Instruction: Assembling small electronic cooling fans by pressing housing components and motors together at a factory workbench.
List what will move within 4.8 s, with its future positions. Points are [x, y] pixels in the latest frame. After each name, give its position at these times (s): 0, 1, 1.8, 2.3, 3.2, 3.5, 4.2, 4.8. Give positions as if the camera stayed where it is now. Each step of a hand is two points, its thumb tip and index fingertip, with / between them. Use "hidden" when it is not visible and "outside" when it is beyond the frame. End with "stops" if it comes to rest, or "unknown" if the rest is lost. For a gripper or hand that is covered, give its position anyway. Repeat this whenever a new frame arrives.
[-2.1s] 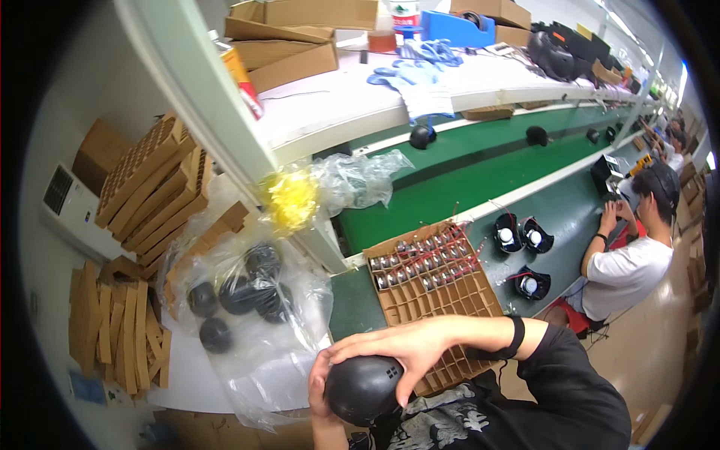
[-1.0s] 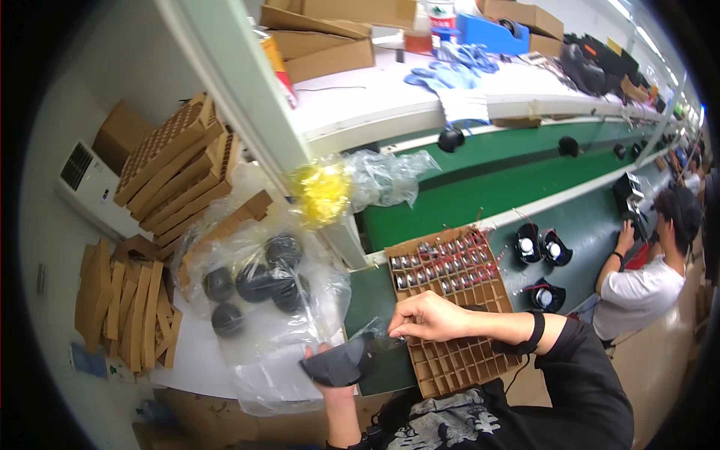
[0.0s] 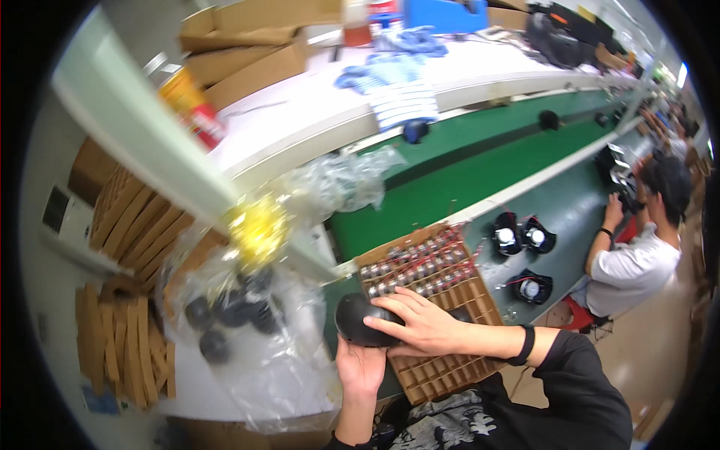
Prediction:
black housing half with grille: [459, 316] [438, 331] [388, 397] [364, 394] [370, 388] [374, 383] [390, 380] [397, 379]
plain black housing half: [364, 319] [464, 175] stops
silver motor with red wires: hidden hidden hidden [420, 276] [429, 336] [433, 334] [395, 383] [400, 378]
left hand: [338, 330]/[354, 309] [363, 352]/[370, 344] [366, 390]/[404, 375] [339, 391]/[370, 374] [347, 384]/[376, 368] [349, 378]/[373, 367] [360, 376]/[390, 363] [369, 374]/[397, 361]
right hand: [395, 350]/[369, 318] [456, 356]/[437, 320] [409, 340]/[411, 342] [423, 294]/[422, 286] [425, 324]/[422, 319] [446, 337]/[436, 325] [406, 395]/[413, 385] [413, 390]/[409, 379]

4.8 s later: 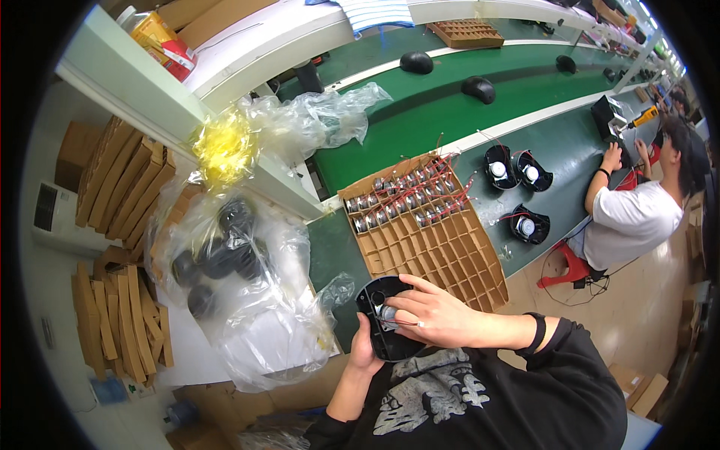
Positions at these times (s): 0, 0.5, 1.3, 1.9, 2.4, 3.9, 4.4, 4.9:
black housing half with grille: [387, 318] [406, 313] [568, 134] [551, 155] stops
silver motor with red wires: [389, 316] [406, 308] [568, 134] [548, 157] stops
black housing half with grille: hidden hidden hidden hidden hidden [349, 328] [362, 297] [344, 283]
plain black housing half: hidden hidden hidden hidden hidden [309, 304] [352, 266] [320, 259]
strip of clear tape: hidden hidden hidden hidden hidden [354, 317] [355, 287] [342, 288]
left hand: [357, 312]/[387, 298] [376, 296]/[406, 289] [281, 328]/[280, 325] [255, 304]/[252, 295] [261, 282]/[251, 270] [338, 384]/[319, 362] [320, 299]/[313, 276] [321, 291]/[298, 275]
right hand: [404, 329]/[399, 315] [424, 285]/[418, 263] [578, 156]/[577, 153] [590, 198]/[589, 196] [577, 212]/[576, 208] [377, 315]/[368, 300] [377, 303]/[371, 294] [358, 301]/[359, 284]

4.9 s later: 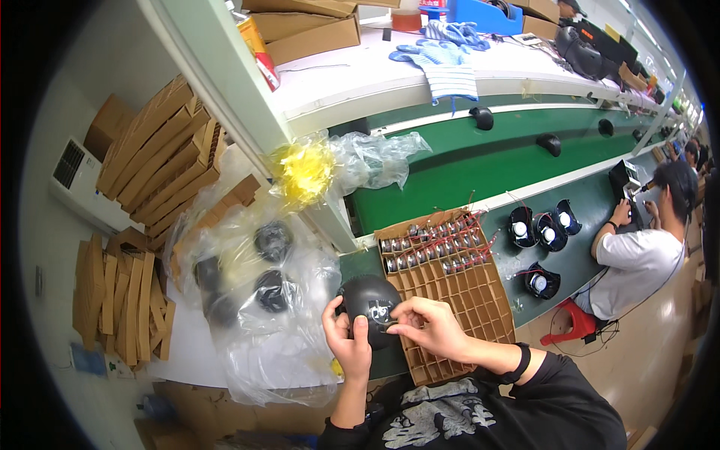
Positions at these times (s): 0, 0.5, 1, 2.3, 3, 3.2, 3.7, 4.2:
black housing half with grille: [370, 315] [328, 313] [343, 341] [459, 304] stops
plain black housing half: [362, 288] [297, 307] [284, 352] [357, 337] [272, 337] [316, 328] [474, 244] [488, 163]
strip of clear tape: [380, 316] [360, 321] [326, 185] hidden hidden hidden hidden hidden
strip of clear tape: hidden hidden hidden [391, 326] [339, 147] hidden hidden hidden
left hand: [360, 316]/[338, 299] [337, 317]/[313, 307] [321, 381]/[294, 345] [329, 323]/[344, 317] [264, 341]/[266, 321] [293, 332]/[301, 311] [395, 310]/[410, 306] [386, 324]/[390, 319]
right hand: [393, 329]/[396, 314] [372, 331]/[380, 328] [333, 187]/[354, 179] [405, 324]/[408, 320] [331, 159]/[352, 115] [351, 225]/[369, 169] [459, 274]/[463, 243] [471, 187]/[477, 171]

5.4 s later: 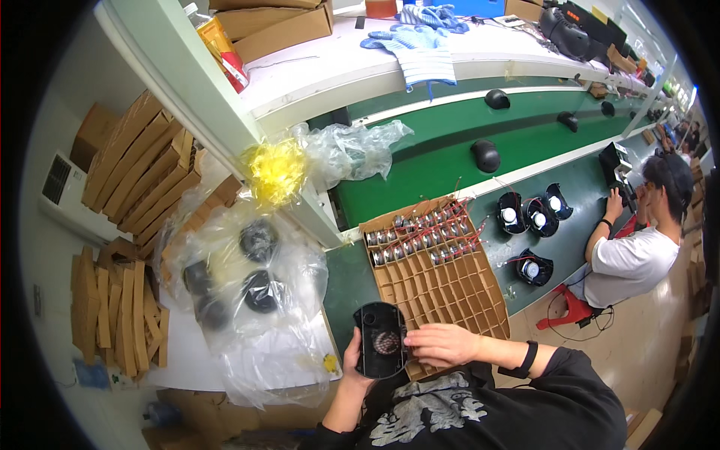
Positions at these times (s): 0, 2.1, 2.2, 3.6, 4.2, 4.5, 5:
black housing half with grille: [380, 340] [378, 347] [379, 346] [393, 356] [396, 350] [401, 346] [414, 337]
silver motor with red wires: hidden [425, 307] [415, 328] [395, 351] [398, 344] [406, 341] [422, 330]
left hand: [353, 327]/[383, 318] [349, 337]/[381, 329] [348, 337]/[381, 327] [355, 341]/[394, 330] [357, 336]/[395, 326] [362, 334]/[399, 324] [371, 327]/[403, 317]
right hand: [423, 359]/[415, 350] [432, 319]/[426, 294] [425, 343]/[420, 311] [407, 367]/[409, 352] [410, 361]/[411, 347] [417, 358]/[418, 345] [426, 354]/[426, 336]

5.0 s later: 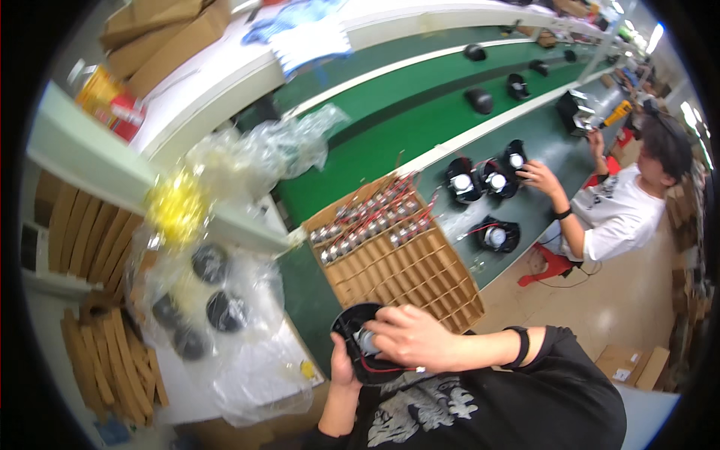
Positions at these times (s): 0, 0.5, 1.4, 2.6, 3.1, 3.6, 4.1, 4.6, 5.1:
black housing half with grille: [369, 343] [422, 319] [539, 183] [532, 183] stops
silver motor with red wires: [368, 342] [424, 319] [539, 183] [530, 185] stops
black housing half with grille: [226, 312] [226, 312] [226, 312] [234, 325] [245, 396] [395, 299] [386, 293] [346, 301] [310, 299]
plain black housing half: [226, 304] [226, 304] [226, 304] [235, 315] [241, 375] [398, 264] [396, 266] [349, 277] [313, 281]
strip of clear tape: hidden hidden hidden hidden [262, 395] [314, 356] [373, 305] [364, 302] [327, 317]
left hand: [328, 334]/[361, 317] [388, 299]/[414, 299] [258, 359]/[249, 352] [248, 338]/[238, 339] [245, 415]/[242, 414] [357, 328]/[358, 315] [342, 295]/[368, 278] [320, 307]/[317, 290] [293, 304]/[279, 296]
right hand: [387, 357]/[383, 340] [434, 289]/[428, 285] [544, 189]/[538, 191] [386, 318]/[382, 312] [383, 385]/[342, 351] [416, 285]/[412, 265] [395, 327]/[429, 292] [383, 314]/[384, 306] [343, 317]/[340, 309]

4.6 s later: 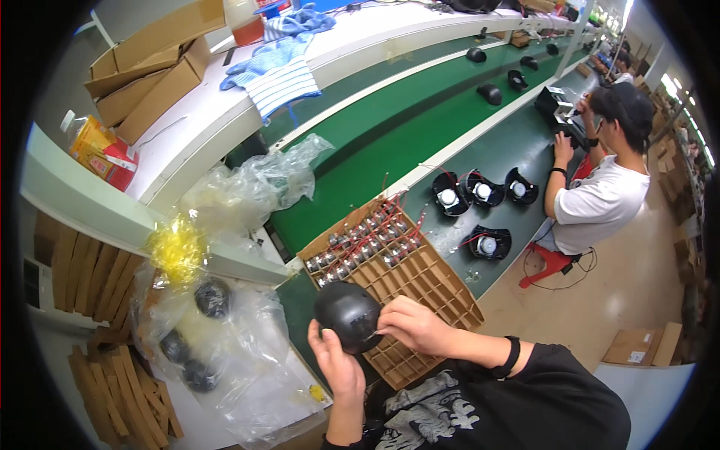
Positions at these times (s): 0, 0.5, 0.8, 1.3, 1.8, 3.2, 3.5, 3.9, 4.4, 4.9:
black housing half with grille: [347, 323] [310, 320] [286, 352] [270, 349] [244, 342] [398, 340] [345, 351] [349, 330] [375, 360] [276, 406]
plain black housing half: [348, 300] [315, 306] [277, 344] [241, 344] [217, 342] [421, 180] [403, 124] stops
strip of clear tape: [364, 322] [330, 339] [310, 349] [276, 363] [250, 391] hidden hidden hidden hidden hidden
strip of clear tape: hidden hidden hidden hidden hidden hidden hidden hidden [390, 310] [183, 249]
left hand: [323, 330]/[319, 314] [298, 329]/[283, 322] [279, 360]/[263, 359] [252, 372]/[237, 367] [245, 350]/[224, 357] [347, 316]/[366, 327] [317, 329]/[328, 336] [305, 316]/[321, 321] [345, 385]/[350, 386] outside/[279, 445]
right hand: [384, 332]/[383, 324] [346, 338]/[343, 331] [320, 395]/[325, 388] [295, 374]/[294, 364] [269, 405]/[282, 393] [431, 166]/[421, 165] [390, 136]/[416, 123] [381, 252]/[367, 255] [385, 287]/[390, 298] [185, 261]/[199, 251]

